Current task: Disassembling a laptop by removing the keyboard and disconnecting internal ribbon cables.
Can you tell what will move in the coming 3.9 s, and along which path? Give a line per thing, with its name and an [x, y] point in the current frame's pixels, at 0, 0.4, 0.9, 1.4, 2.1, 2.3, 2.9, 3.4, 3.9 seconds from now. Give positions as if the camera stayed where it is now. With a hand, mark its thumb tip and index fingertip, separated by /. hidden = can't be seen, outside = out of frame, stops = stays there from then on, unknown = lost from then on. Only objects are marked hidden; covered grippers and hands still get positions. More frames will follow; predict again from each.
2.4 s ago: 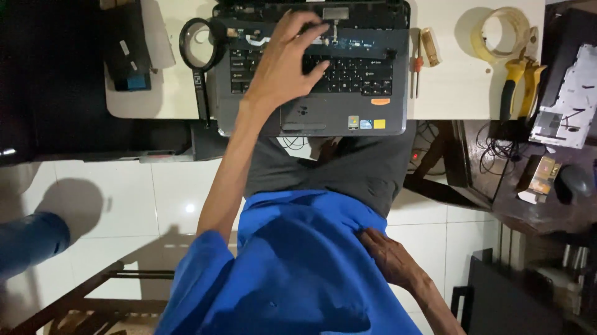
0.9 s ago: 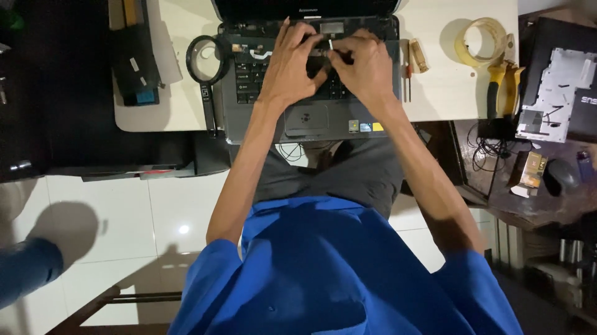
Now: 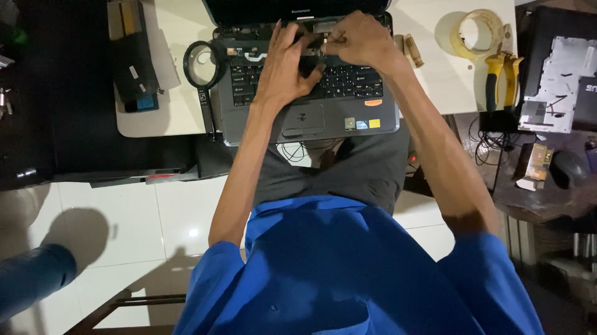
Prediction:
left hand: [323, 64]/[318, 35] [323, 62]/[314, 44] [323, 63]/[311, 48] [323, 61]/[313, 46] [323, 63]/[313, 46] [324, 62]/[311, 49] [319, 62]/[310, 52] [322, 61]/[309, 51] [323, 62]/[315, 44]
right hand: [324, 48]/[344, 53] [323, 44]/[349, 49] [326, 46]/[345, 52] [323, 48]/[329, 46] [326, 43]/[350, 48] [325, 42]/[347, 52] [324, 42]/[350, 47] [325, 42]/[353, 46] [329, 43]/[332, 48]

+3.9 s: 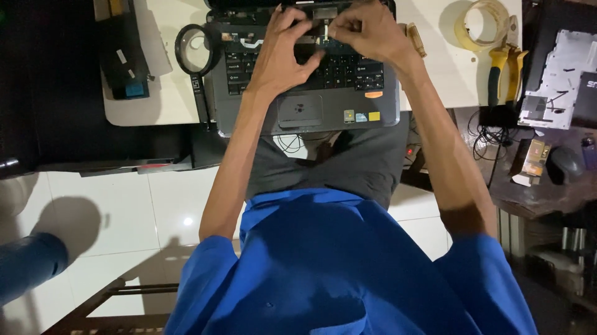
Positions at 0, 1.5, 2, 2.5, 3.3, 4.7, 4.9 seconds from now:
left hand: [324, 50]/[316, 30] [319, 44]/[316, 41] [318, 40]/[317, 40] [321, 40]/[319, 41] [318, 38]/[314, 36] [314, 42]/[317, 41] [313, 40]/[315, 41]
right hand: [330, 29]/[333, 35] [332, 41]/[333, 37] [331, 39]/[331, 37] [331, 39]/[330, 35] [329, 34]/[333, 31] stops

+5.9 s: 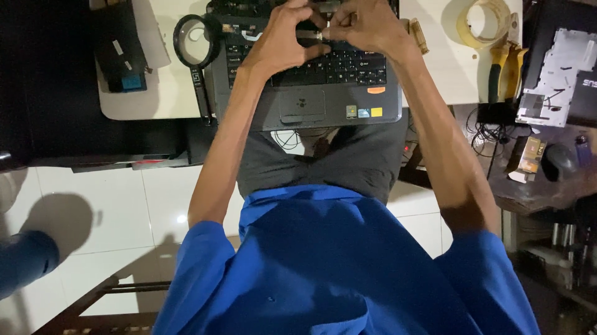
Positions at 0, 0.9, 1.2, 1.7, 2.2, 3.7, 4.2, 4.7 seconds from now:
left hand: [333, 45]/[324, 32] [331, 47]/[323, 33] [335, 48]/[319, 37] [334, 48]/[314, 32] [332, 47]/[315, 37] stops

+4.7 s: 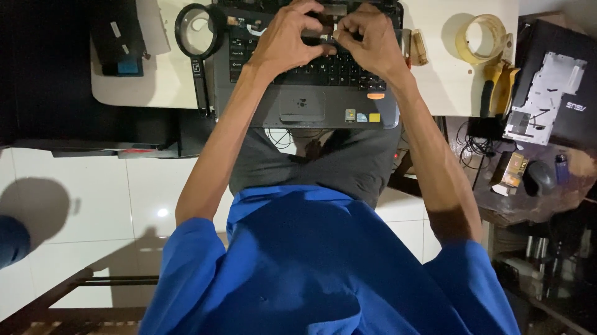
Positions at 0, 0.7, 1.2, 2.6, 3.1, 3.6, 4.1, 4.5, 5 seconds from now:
black magnifying glass: [197, 48] [197, 48] [197, 48] [197, 48] [197, 48] [197, 50] [191, 35] [321, 29] [350, 59]
left hand: [332, 46]/[321, 38] [336, 50]/[321, 38] [329, 48]/[328, 31] [331, 45]/[327, 28] [330, 46]/[330, 17] [336, 48]/[339, 18] [337, 52]/[337, 21] [328, 49]/[336, 19] [339, 39]/[346, 10]
right hand: [337, 30]/[348, 37] [339, 27]/[350, 38] [346, 36]/[343, 33] [346, 36]/[346, 28] [363, 26]/[361, 19] [175, 102]/[191, 61] [201, 63]/[189, 35] [334, 56]/[333, 50] [354, 89]/[370, 77]

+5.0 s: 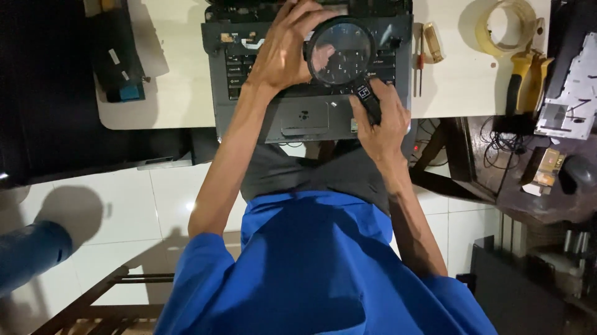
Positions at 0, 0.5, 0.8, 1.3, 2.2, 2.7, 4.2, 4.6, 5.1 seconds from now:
black magnifying glass: [349, 65] [349, 74] [351, 74] [351, 74] [350, 73] [350, 73] [453, 37] stops
left hand: [335, 46]/[340, 15] [344, 55]/[343, 9] [341, 58]/[342, 9] [340, 58]/[339, 9] [340, 53]/[339, 9] [335, 41]/[339, 10] [333, 35]/[328, 20] [323, 32]/[326, 20] [326, 29]/[325, 19]
right hand: [354, 98]/[370, 84] [352, 102]/[368, 90] [353, 104]/[370, 92] [353, 103]/[368, 90] [353, 104]/[370, 91] [353, 104]/[369, 91] [390, 41]/[396, 28] [340, 31]/[344, 27] [339, 30]/[344, 20]

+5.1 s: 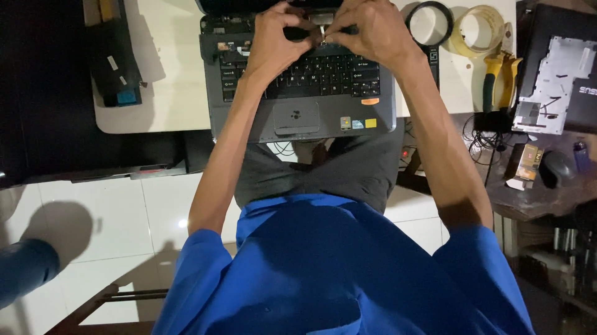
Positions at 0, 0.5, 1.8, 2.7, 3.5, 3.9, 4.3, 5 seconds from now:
right hand: [327, 36]/[331, 27] [328, 35]/[330, 30] [327, 36]/[329, 31] [331, 28]/[332, 26] [320, 38]/[330, 38] stops

